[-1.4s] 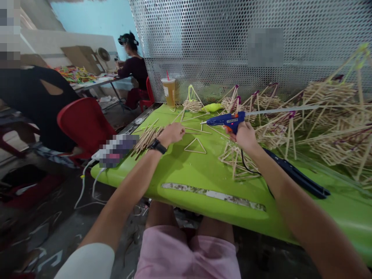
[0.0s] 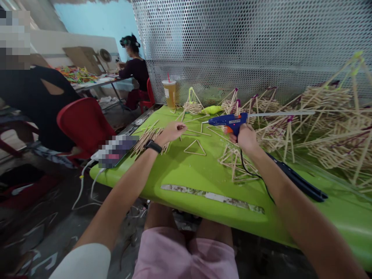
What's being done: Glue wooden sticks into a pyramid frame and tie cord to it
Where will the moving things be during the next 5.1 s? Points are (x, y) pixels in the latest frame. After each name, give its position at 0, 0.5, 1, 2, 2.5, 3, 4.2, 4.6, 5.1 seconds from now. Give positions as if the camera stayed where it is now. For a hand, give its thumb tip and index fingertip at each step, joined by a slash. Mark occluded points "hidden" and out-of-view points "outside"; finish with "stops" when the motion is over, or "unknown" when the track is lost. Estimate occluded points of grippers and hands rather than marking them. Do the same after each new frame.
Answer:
blue hot glue gun: (231, 122) (232, 121) (231, 121) (228, 121) (251, 113) outside outside stops

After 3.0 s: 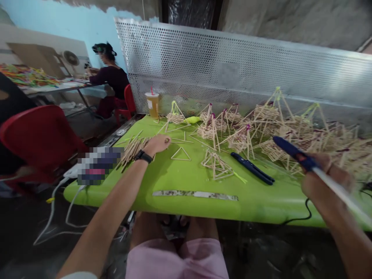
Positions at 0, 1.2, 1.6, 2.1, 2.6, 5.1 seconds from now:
blue hot glue gun: (299, 157) (299, 192) stops
right hand: (315, 164)/(301, 159) (277, 176)/(281, 174) (251, 168)/(254, 171) (248, 168)/(253, 170) (249, 169)/(254, 172) (202, 160)/(208, 168)

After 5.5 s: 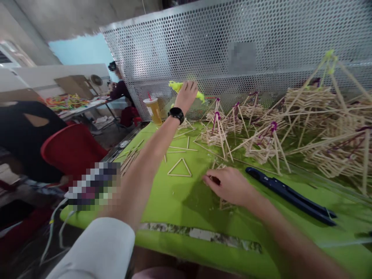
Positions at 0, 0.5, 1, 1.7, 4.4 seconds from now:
neon yellow cord bundle: (185, 90) (191, 126) (190, 144) (190, 142) (186, 146)
left hand: (198, 93)/(202, 90) (197, 133)/(193, 128) (187, 134)/(201, 140) (188, 140)/(194, 141) (187, 138)/(194, 141)
right hand: (206, 176)/(214, 188) (197, 144)/(197, 140) (192, 156)/(193, 148) (191, 157)/(192, 154) (205, 149)/(208, 158)

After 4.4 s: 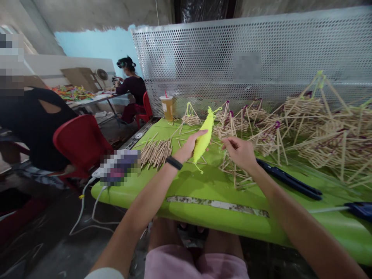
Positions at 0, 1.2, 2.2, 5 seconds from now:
neon yellow cord bundle: (203, 137) (196, 141) hidden (198, 146)
left hand: (208, 130)/(212, 133) (195, 127)/(203, 129) unknown
right hand: (223, 139)/(224, 148) (243, 126)/(241, 136) (267, 119)/(266, 126) (208, 151)/(206, 151)

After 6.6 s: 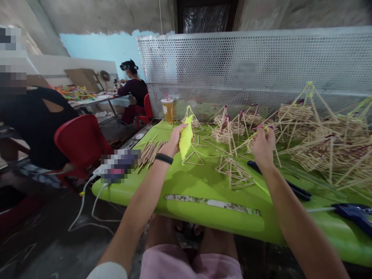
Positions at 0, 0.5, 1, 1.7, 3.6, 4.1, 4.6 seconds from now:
dark blue long-handled cutters: (283, 182) (283, 182) (283, 182) (283, 182) hidden hidden (223, 125)

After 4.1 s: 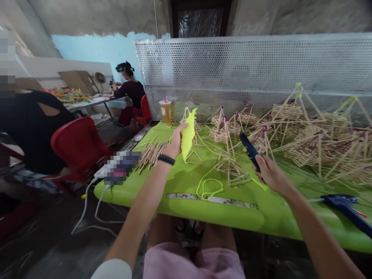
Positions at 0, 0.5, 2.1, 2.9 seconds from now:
neon yellow cord bundle: (188, 136) hidden (209, 151) (182, 133)
dark blue long-handled cutters: hidden (221, 126) (244, 124) (206, 150)

